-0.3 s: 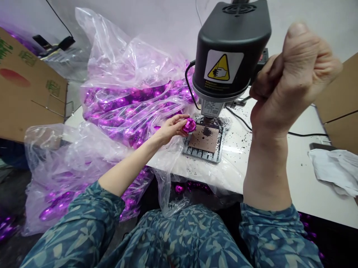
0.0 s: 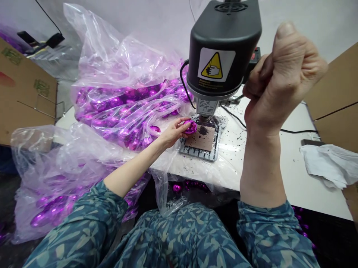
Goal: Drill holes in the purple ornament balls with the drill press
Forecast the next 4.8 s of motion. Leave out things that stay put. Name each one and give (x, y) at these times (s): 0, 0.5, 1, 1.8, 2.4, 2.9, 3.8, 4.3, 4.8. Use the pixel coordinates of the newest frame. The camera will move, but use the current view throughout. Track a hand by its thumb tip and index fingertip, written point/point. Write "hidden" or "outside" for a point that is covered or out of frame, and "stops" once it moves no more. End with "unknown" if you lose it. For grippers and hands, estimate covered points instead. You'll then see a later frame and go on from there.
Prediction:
drill press feed lever: (241, 98) (241, 98) (242, 98) (236, 105) (236, 109) (239, 100) (239, 100) (240, 101) (243, 101)
purple ornament ball: (190, 127) (199, 131) (201, 133) (202, 133) (202, 134) (196, 191) hidden hidden hidden
purple ornament ball: hidden hidden hidden hidden hidden hidden (177, 111) (192, 129) (197, 131)
left hand: (192, 123)/(191, 120) (201, 138)/(198, 124) (204, 139)/(200, 128) (205, 139)/(200, 128) (205, 139)/(200, 129) (197, 202)/(199, 190) (180, 112)/(181, 106) (192, 128)/(193, 120) (197, 136)/(202, 127)
right hand: (282, 26)/(269, 79) (285, 17)/(267, 80) (309, 30)/(264, 84) (244, 115)/(241, 137) (236, 123)/(237, 144) (285, 47)/(257, 97) (283, 45)/(251, 104) (302, 51)/(257, 107) unknown

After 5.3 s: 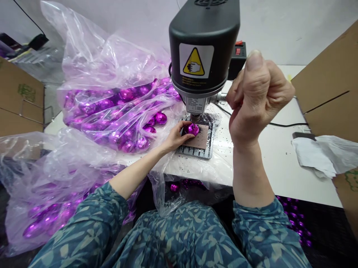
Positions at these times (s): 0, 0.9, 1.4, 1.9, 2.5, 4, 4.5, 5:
purple ornament ball: (193, 130) (195, 131) (196, 132) (190, 139) hidden hidden hidden hidden
purple ornament ball: (161, 118) (161, 118) (161, 118) (161, 118) (159, 115) (193, 131) stops
left hand: (194, 134)/(192, 124) (198, 139)/(192, 126) (198, 139)/(192, 127) (196, 144)/(189, 135) (166, 119)/(165, 115) (198, 139)/(194, 127) stops

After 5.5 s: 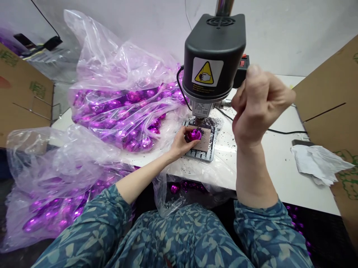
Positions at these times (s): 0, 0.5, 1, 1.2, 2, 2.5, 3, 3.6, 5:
purple ornament ball: hidden hidden hidden (174, 117) (191, 129) (196, 132) (198, 134) (198, 135) hidden
left hand: (198, 141)/(192, 132) (190, 185)/(192, 178) (170, 120)/(172, 116) (177, 121)/(177, 115) (194, 131)/(188, 125) (197, 137)/(193, 128) (199, 141)/(197, 129) (199, 141)/(197, 129) (154, 134)/(157, 133)
right hand: (248, 68)/(240, 111) (260, 53)/(240, 100) (258, 55)/(242, 103) (257, 55)/(242, 105) (260, 67)/(245, 110) (270, 67)/(246, 109) (249, 92)/(239, 125) (230, 121)/(234, 140) (259, 48)/(246, 90)

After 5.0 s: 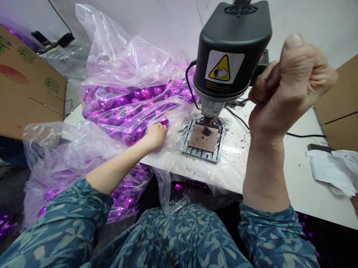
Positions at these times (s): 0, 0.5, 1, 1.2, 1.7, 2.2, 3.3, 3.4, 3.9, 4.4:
drill press feed lever: (246, 100) (249, 101) (248, 101) (249, 102) (250, 103) (251, 103) (246, 103) (246, 104) (244, 109) (246, 104)
purple ornament ball: (164, 124) (168, 119) (172, 122) (171, 126) (195, 131) (200, 131) (205, 135) stops
left hand: (160, 132)/(163, 131) (168, 128)/(169, 126) (176, 126)/(175, 115) (177, 133)/(174, 121) (193, 125)/(191, 127) (202, 136)/(198, 123) (208, 142)/(199, 130) stops

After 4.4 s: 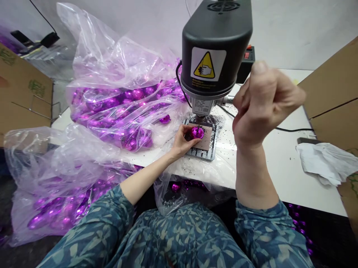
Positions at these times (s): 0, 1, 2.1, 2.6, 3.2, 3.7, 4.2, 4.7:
drill press feed lever: (231, 100) (231, 99) (231, 99) (230, 99) (231, 104) (230, 108) (231, 97) (230, 96)
purple ornament ball: (165, 119) (163, 114) (198, 129) (199, 132) (198, 132) (198, 132) (191, 144) hidden
left hand: (203, 139)/(192, 129) (172, 118)/(171, 116) (197, 136)/(195, 124) (200, 139)/(196, 127) (200, 140)/(195, 128) (200, 140)/(195, 128) (200, 150)/(194, 141) (172, 136)/(177, 133)
right hand: (256, 64)/(242, 111) (258, 60)/(245, 108) (262, 65)/(245, 113) (263, 69)/(246, 114) (239, 115)/(238, 137) (225, 129)/(230, 145) unknown

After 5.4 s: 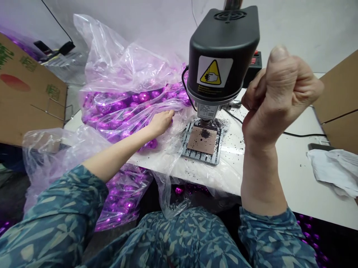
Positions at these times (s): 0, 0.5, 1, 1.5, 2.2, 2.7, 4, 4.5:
purple ornament ball: hidden (177, 120) (195, 130) (200, 134) (203, 136) (203, 137) hidden hidden
left hand: (168, 121)/(173, 116) (181, 125)/(180, 116) (196, 134)/(195, 123) (202, 141)/(201, 128) (206, 144)/(201, 131) (206, 144)/(201, 131) (177, 132)/(182, 131) unknown
right hand: (276, 50)/(256, 101) (276, 55)/(259, 106) (290, 45)/(259, 104) (295, 57)/(260, 105) (262, 90)/(249, 128) (241, 123)/(242, 144) (275, 50)/(254, 100) (276, 50)/(255, 106)

